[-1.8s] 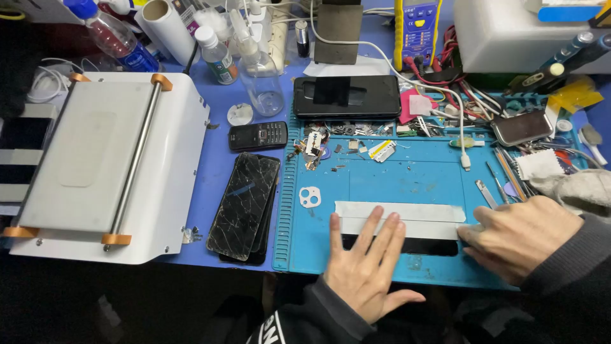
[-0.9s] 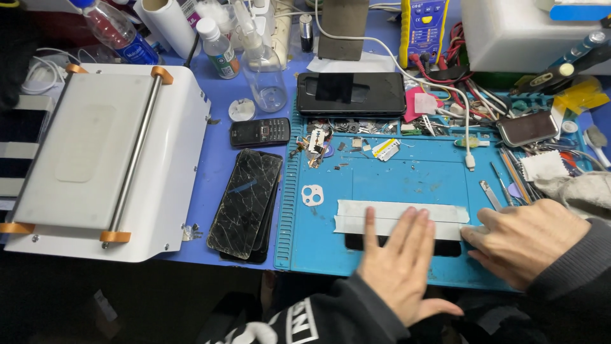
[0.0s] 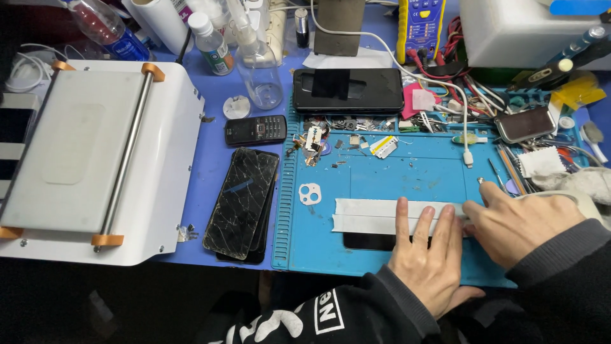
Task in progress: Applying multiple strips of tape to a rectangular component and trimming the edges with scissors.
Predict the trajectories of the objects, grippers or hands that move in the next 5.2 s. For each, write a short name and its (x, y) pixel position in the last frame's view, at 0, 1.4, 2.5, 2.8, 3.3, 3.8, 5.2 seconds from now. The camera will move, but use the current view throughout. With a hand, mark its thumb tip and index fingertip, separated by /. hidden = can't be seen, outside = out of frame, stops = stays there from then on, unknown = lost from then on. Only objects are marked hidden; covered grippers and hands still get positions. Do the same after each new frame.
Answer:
roll of masking tape: (563, 204) (538, 234) (492, 235) (479, 253) (479, 244) (468, 249) (496, 244)
left hand: (484, 296)/(451, 220) (452, 231)/(451, 226) (457, 229)/(444, 231) (453, 239)/(429, 245) (424, 235)/(403, 241) (345, 226)/(328, 236) (321, 235)/(306, 245)
right hand: (474, 233)/(482, 213) (489, 274)/(460, 242) (465, 250)/(460, 210) (466, 259)/(455, 202) (449, 262)/(437, 217) (440, 278)/(413, 232) (485, 275)/(435, 242)

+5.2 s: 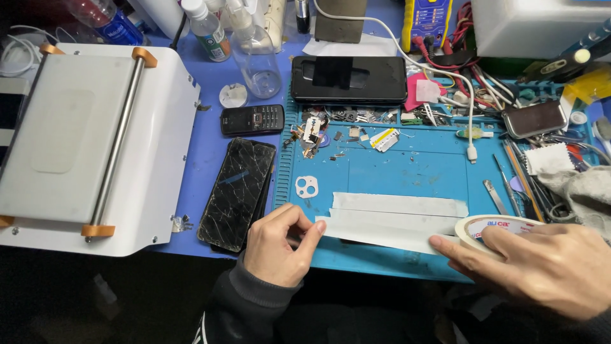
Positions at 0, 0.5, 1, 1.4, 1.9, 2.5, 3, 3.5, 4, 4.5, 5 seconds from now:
roll of masking tape: (501, 237) (511, 224) (503, 234) (504, 235) (505, 237) (503, 239) (508, 241) (531, 252) (532, 259) (503, 258) (507, 259)
left hand: (322, 225)/(306, 235) (319, 224)/(304, 236) (321, 227)/(305, 238) (320, 226)/(305, 239) (320, 228)/(305, 241) (324, 234)/(309, 245) (323, 234)/(308, 246) (322, 248)/(307, 254) (323, 251)/(309, 260) (319, 247)/(308, 254) (319, 246)/(308, 253)
right hand: (489, 268)/(438, 233) (490, 266)/(451, 235) (484, 269)/(443, 236) (486, 268)/(440, 237) (487, 269)/(438, 242) (488, 268)/(451, 237) (496, 268)/(456, 240) (503, 266)/(501, 276) (495, 268)/(510, 274) (487, 272)/(461, 253) (488, 272)/(475, 260)

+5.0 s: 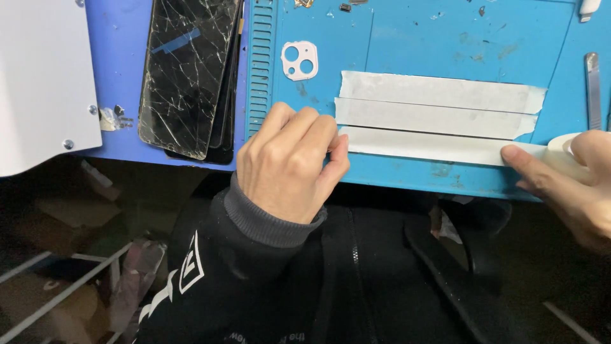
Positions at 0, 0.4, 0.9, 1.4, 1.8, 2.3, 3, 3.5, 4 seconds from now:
roll of masking tape: (580, 159) (583, 161) (579, 162) (580, 161) (582, 162) (588, 162) outside outside outside
left hand: (340, 139)/(323, 150) (338, 142)/(322, 152) (337, 144)/(321, 153) (336, 143)/(320, 151) (339, 143)/(322, 151) (342, 143)/(326, 149) (348, 135)/(333, 142) (353, 128)/(337, 132) (356, 127)/(330, 134)
right hand: (543, 171)/(532, 155) (530, 180)/(510, 169) (537, 178)/(516, 150) (541, 178)/(514, 149) (546, 178)/(511, 148) (557, 178)/(515, 152) (560, 183)/(511, 137) (559, 171)/(517, 128) (564, 169)/(522, 124)

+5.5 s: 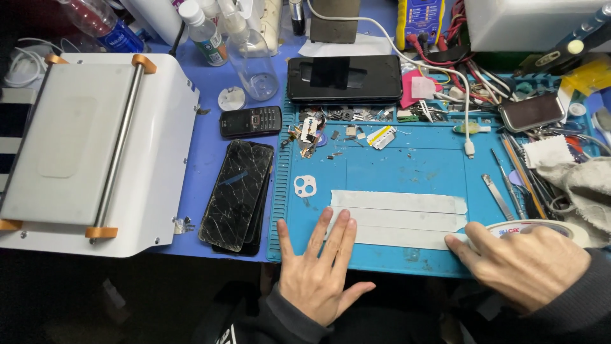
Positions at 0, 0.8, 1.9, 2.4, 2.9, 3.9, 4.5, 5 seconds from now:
roll of masking tape: (532, 239) (533, 234) (532, 231) (536, 235) (546, 229) (545, 229) (557, 236) (543, 233)
left hand: (375, 289)/(350, 221) (390, 288)/(365, 223) (463, 315)/(439, 228) (465, 316)/(445, 226) (464, 310)/(449, 226) (447, 231)/(450, 224) (441, 227)/(451, 223) (443, 233)/(449, 228)
right hand: (485, 260)/(450, 230) (480, 257)/(453, 229) (474, 256)/(460, 228) (472, 247)/(474, 218) (477, 247)/(492, 235) (476, 242)/(484, 236) (487, 242)/(488, 236) (494, 262)/(475, 228)

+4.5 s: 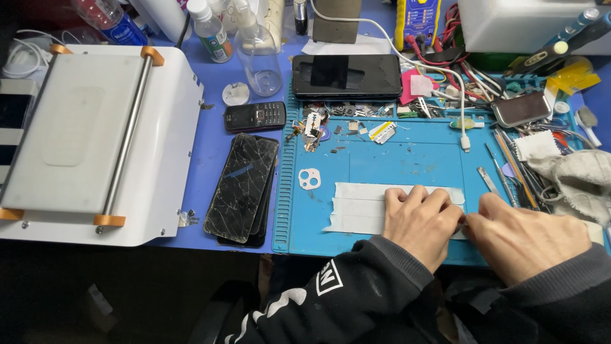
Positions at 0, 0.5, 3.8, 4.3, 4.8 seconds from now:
black phone screen panel with masking tape: (396, 210) (396, 210) (453, 248) (412, 212) (395, 205)
roll of masking tape: (554, 232) (540, 230) hidden hidden hidden
left hand: (444, 224)/(454, 220) (445, 229)/(452, 225) (412, 238)/(433, 227) (397, 199)/(390, 182) (378, 189)/(374, 170)
right hand: (487, 239)/(488, 234) (494, 259)/(475, 227) unknown

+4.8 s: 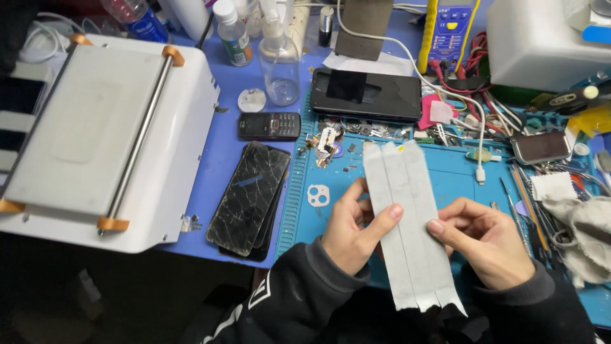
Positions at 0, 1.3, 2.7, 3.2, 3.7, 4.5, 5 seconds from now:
black phone screen panel with masking tape: (411, 227) (403, 239) (404, 248) (408, 241) (411, 249) (409, 251) (395, 246)
off-white knit cloth: (584, 234) (584, 234) (584, 234) (584, 234) outside (581, 243) (581, 243)
small metal scissors: hidden hidden hidden outside outside (568, 178) hidden
left hand: (398, 210)/(394, 190) (402, 206)/(402, 194) (399, 202)/(408, 198) (404, 204)/(404, 198) (406, 212)/(407, 207) (409, 212)/(415, 207) (398, 207)/(405, 181)
right hand: (434, 226)/(434, 223) (431, 259)/(440, 259) (598, 262)/(589, 256) outside outside (579, 187)/(574, 167) unknown

